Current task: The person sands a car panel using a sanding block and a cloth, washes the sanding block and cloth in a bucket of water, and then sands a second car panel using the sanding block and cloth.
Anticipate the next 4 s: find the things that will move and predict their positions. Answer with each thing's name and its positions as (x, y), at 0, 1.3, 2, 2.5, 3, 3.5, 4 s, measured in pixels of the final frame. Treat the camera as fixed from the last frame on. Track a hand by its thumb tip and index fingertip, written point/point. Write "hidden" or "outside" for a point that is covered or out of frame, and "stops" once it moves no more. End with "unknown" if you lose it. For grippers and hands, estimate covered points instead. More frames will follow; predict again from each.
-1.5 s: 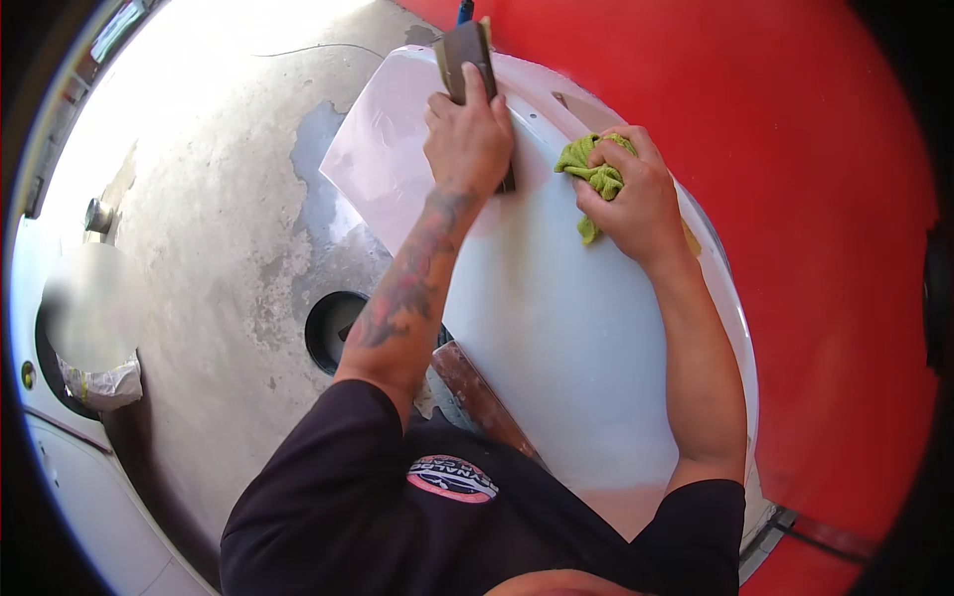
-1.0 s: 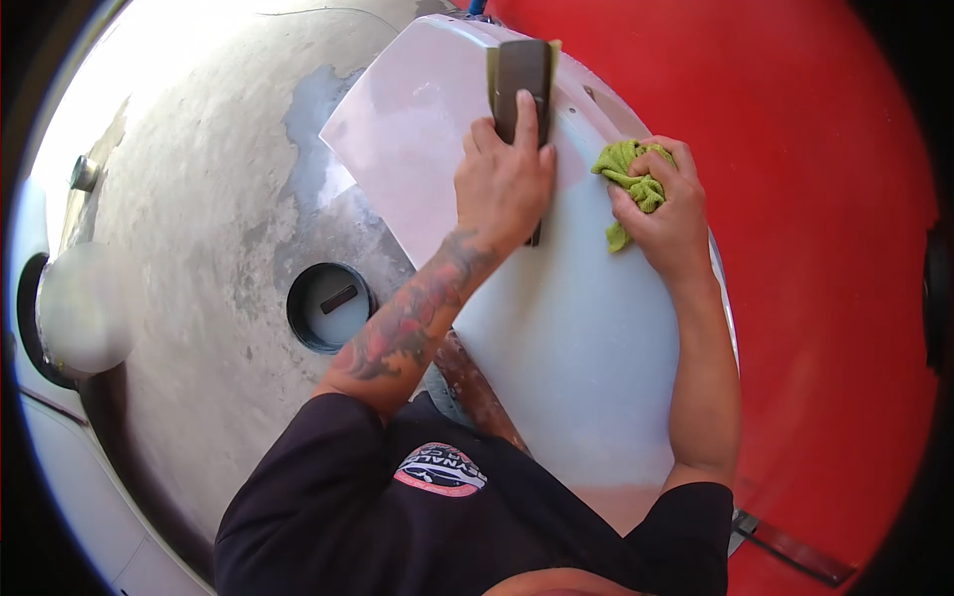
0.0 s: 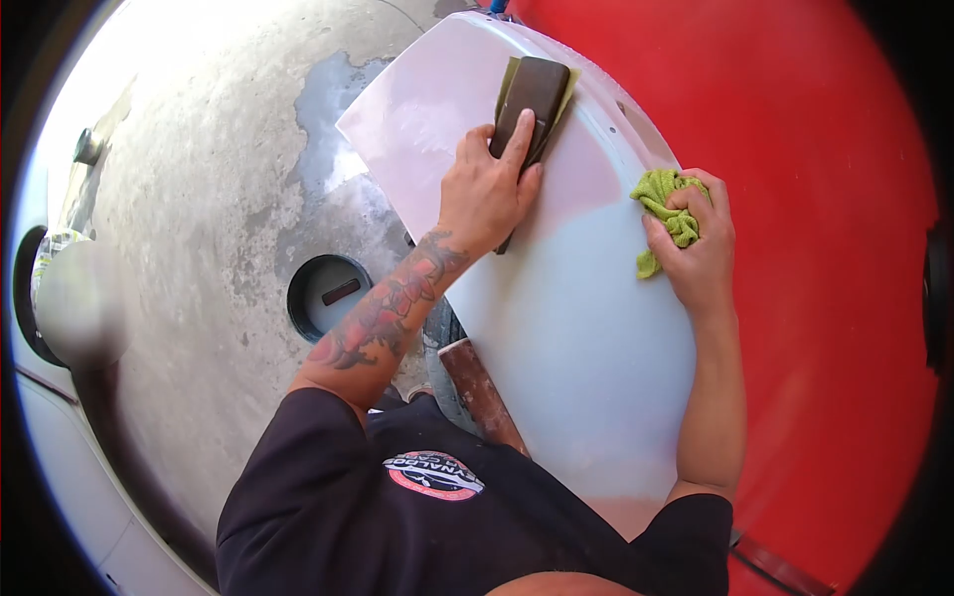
dark sanding block wrapped in sandpaper: (520, 146) (472, 103) (379, 123) (384, 147) (407, 185) (453, 212) (471, 192)
green cloth: (668, 210) (666, 209) (665, 207) (667, 206) (666, 206) (662, 208) (563, 129)
left hand: (536, 170)/(527, 113) (490, 109)/(471, 72) (383, 105)/(364, 96) (399, 142)/(375, 120) (424, 195)/(401, 162) (460, 220)/(445, 177) (494, 210)/(473, 164)
right hand: (654, 220)/(671, 211) (657, 221)/(671, 213) (656, 219)/(670, 214) (656, 219)/(673, 217) (654, 217)/(670, 212) (635, 217)/(666, 215) (558, 136)/(563, 126)

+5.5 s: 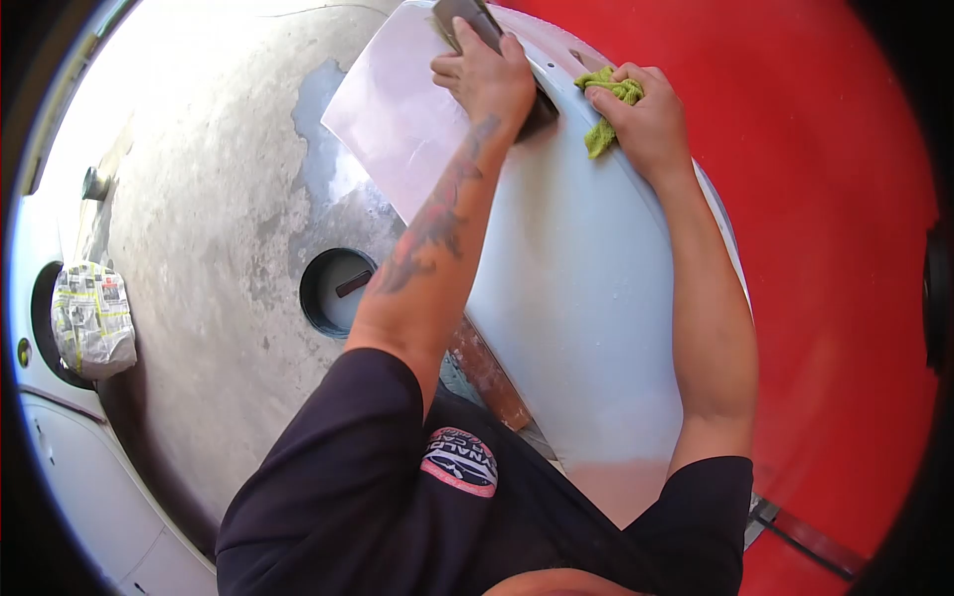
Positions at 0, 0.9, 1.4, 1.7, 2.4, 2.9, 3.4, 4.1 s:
dark sanding block wrapped in sandpaper: (498, 63) (464, 65) (449, 71) (393, 57) (368, 84) (341, 112) (336, 125) (408, 179)
left hand: (510, 42)/(452, 25) (484, 55)/(450, 25) (472, 67)/(443, 31) (398, 36)/(371, 22) (379, 78)/(359, 62) (344, 95)/(333, 93) (346, 115)/(329, 112) (419, 196)/(392, 163)

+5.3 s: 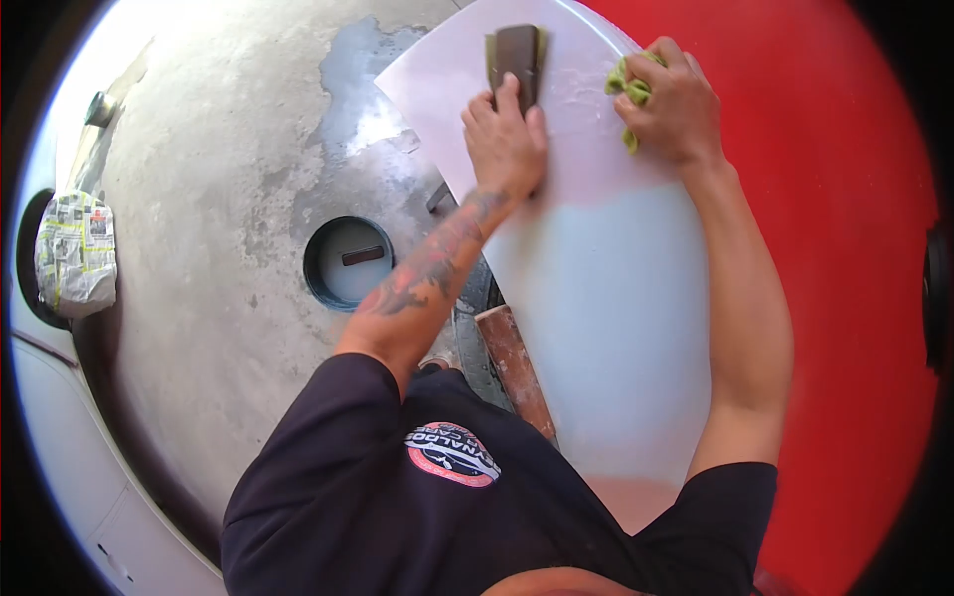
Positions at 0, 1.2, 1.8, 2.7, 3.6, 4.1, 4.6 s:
dark sanding block wrapped in sandpaper: (517, 107) (577, 134) (581, 138) (534, 59) (538, 37) (523, 37) (560, 47)
green cloth: (630, 92) (683, 126) (682, 125) (683, 127) stops
left hand: (535, 113)/(506, 79) (593, 157)/(577, 108) (595, 155)/(576, 108) (556, 57)/(530, 32) (565, 33)/(533, 9) (549, 31)/(516, 8) (581, 52)/(558, 18)
right hand: (629, 97)/(632, 80) (680, 130)/(693, 120) (676, 130)/(688, 117) (675, 132)/(683, 113) (684, 124)/(695, 117) (681, 123)/(693, 116) (681, 125)/(695, 123)

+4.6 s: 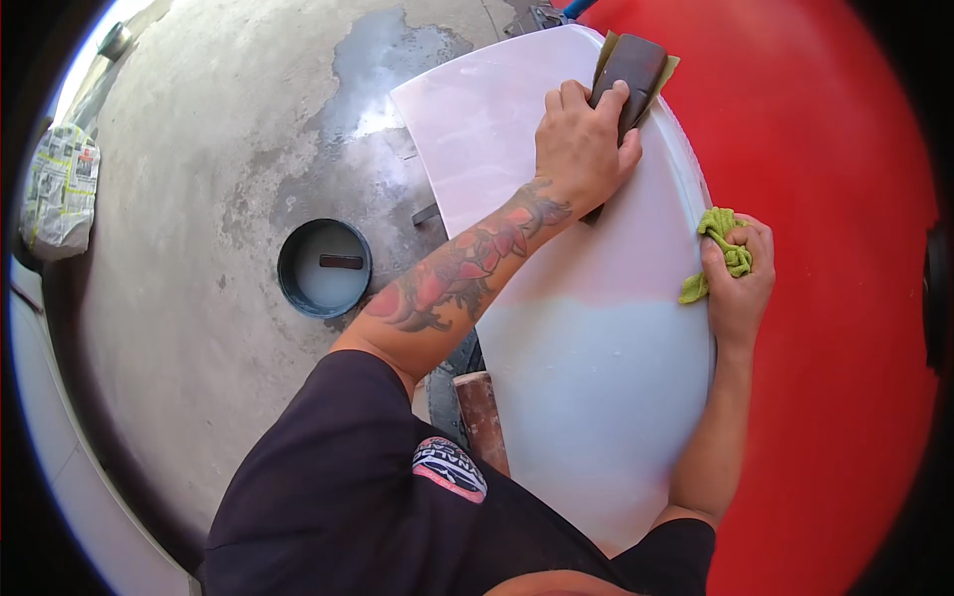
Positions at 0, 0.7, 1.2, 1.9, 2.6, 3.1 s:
dark sanding block wrapped in sandpaper: (611, 122) (427, 101) (443, 129) (453, 133) (566, 228) (573, 263)
green cloth: (720, 249) (721, 246) (722, 247) (721, 247) (692, 213) (728, 277)
left hand: (633, 136)/(619, 88) (447, 89)/(429, 72) (457, 123)/(431, 100) (467, 140)/(453, 108) (559, 263)/(577, 218) (554, 293)/(588, 254)
right hand: (712, 245)/(726, 247) (709, 248)/(724, 252) (711, 244)/(726, 250) (709, 244)/(723, 248) (673, 207)/(694, 211) (719, 267)/(733, 271)

